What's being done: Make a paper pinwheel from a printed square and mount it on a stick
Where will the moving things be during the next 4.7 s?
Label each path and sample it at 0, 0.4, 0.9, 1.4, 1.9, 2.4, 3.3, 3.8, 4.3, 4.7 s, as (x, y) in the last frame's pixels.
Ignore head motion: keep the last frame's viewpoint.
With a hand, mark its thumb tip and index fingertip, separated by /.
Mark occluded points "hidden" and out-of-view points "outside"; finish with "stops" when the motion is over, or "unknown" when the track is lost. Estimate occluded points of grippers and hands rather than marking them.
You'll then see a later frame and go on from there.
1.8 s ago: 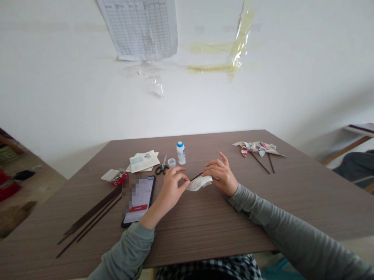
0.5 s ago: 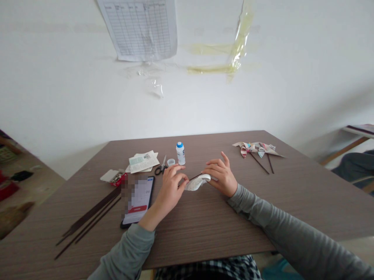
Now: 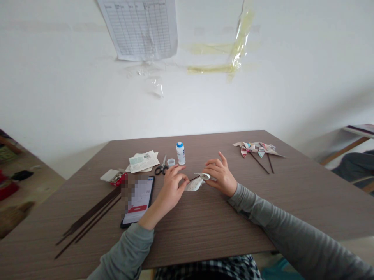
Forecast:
white printed paper pinwheel on a stick: (199, 180) (199, 180) (202, 174) (205, 180) (205, 182) (206, 181) (207, 181) (207, 181) (206, 178) (208, 172)
left hand: (184, 179)/(187, 183) (185, 179)/(188, 184) (183, 181)/(185, 183) (179, 192)/(180, 192) (179, 193)/(185, 192) (183, 194)/(187, 195) (184, 196)/(194, 193) (186, 198)/(195, 195) (185, 197)/(190, 195) (185, 196)/(187, 198)

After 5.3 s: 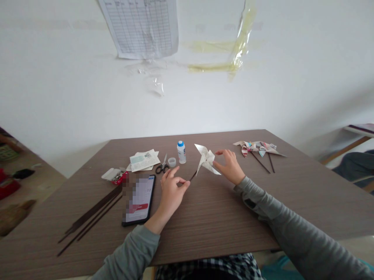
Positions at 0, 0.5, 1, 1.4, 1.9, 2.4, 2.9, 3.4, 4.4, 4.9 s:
white printed paper pinwheel on a stick: (206, 159) (206, 151) (206, 151) (216, 149) (218, 153) (220, 150) (230, 147) (232, 147) stops
left hand: (186, 182)/(187, 187) (191, 176)/(193, 181) (199, 182)/(202, 184) (195, 193)/(199, 183) (195, 192)/(199, 183) (195, 192)/(199, 182) (195, 193)/(199, 183) (195, 192)/(199, 183) (188, 190)/(192, 180) (159, 171)/(159, 175)
right hand: (212, 162)/(211, 156) (200, 173)/(200, 175) (204, 171)/(204, 174) (221, 165)/(219, 166) (226, 164)/(226, 167) (230, 161)/(226, 164) (238, 159)/(234, 161) (242, 157)/(237, 160) (204, 178)/(198, 169) (204, 178)/(199, 170)

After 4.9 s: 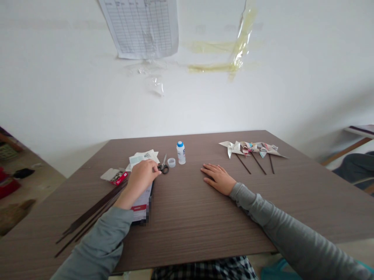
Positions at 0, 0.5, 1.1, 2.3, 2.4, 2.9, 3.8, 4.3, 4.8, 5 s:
printed paper square with green patch: (143, 159) (144, 159) (144, 159) (167, 174) (168, 179) (186, 180) (192, 182) stops
left hand: (157, 172)/(157, 176) (150, 164)/(151, 165) (147, 165)/(149, 168) (163, 183)/(165, 188) (168, 188)/(169, 192) (188, 196)/(191, 198) (186, 187)/(191, 185) (185, 191)/(188, 179) (184, 190)/(180, 174) (185, 190)/(189, 176)
right hand: (203, 179)/(198, 170) (202, 179)/(198, 170) (202, 179)/(198, 170) (204, 179)/(199, 170) (203, 179)/(199, 170) (205, 177)/(198, 168) (200, 185)/(195, 181) (201, 187)/(194, 176) (202, 188)/(199, 169) (200, 189)/(190, 176)

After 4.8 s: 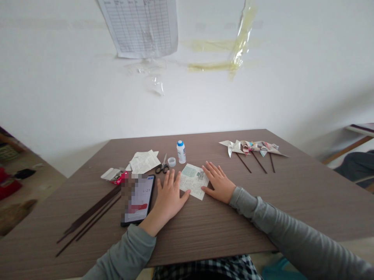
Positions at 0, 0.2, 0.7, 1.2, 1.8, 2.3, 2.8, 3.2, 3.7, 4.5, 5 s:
left hand: (185, 189)/(180, 174) (185, 190)/(189, 176) (186, 189)/(188, 178) (186, 189)/(183, 176) (186, 189)/(191, 182) (189, 194)/(191, 182) (187, 188)/(191, 184) (184, 188)/(186, 186) (179, 184)/(186, 174) (181, 183)/(188, 180) (182, 183)/(187, 181)
right hand: (202, 187)/(199, 168) (201, 188)/(191, 175) (201, 188)/(197, 174) (202, 188)/(203, 171) (201, 191)/(192, 181) (199, 196)/(194, 183) (201, 188)/(196, 186) (204, 179)/(201, 183) (205, 178)/(198, 168) (205, 180)/(199, 179) (203, 181)/(199, 179)

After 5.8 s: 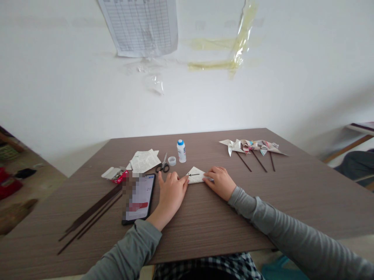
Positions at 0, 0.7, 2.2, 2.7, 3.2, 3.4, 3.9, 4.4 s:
left hand: (184, 180)/(188, 180) (191, 176)/(195, 174) (194, 177)/(197, 172) (194, 177)/(197, 172) (194, 176)/(197, 172) (194, 176)/(197, 172) (195, 177)/(198, 173) (195, 180)/(197, 172)

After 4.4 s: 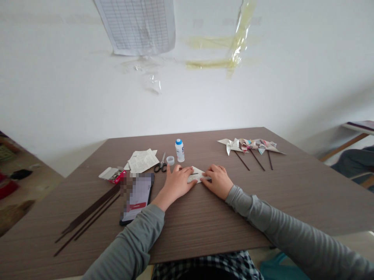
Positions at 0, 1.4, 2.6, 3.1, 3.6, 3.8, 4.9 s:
left hand: (193, 180)/(195, 172) (194, 182)/(196, 172) (188, 181)/(191, 171) (178, 182)/(184, 172) (170, 184)/(177, 173) (168, 181)/(177, 172) (193, 182)/(191, 171)
right hand: (202, 178)/(201, 176) (217, 179)/(211, 171) (200, 178)/(192, 168) (200, 178)/(193, 168) (201, 178)/(193, 169) (201, 178)/(193, 169) (195, 182)/(193, 168)

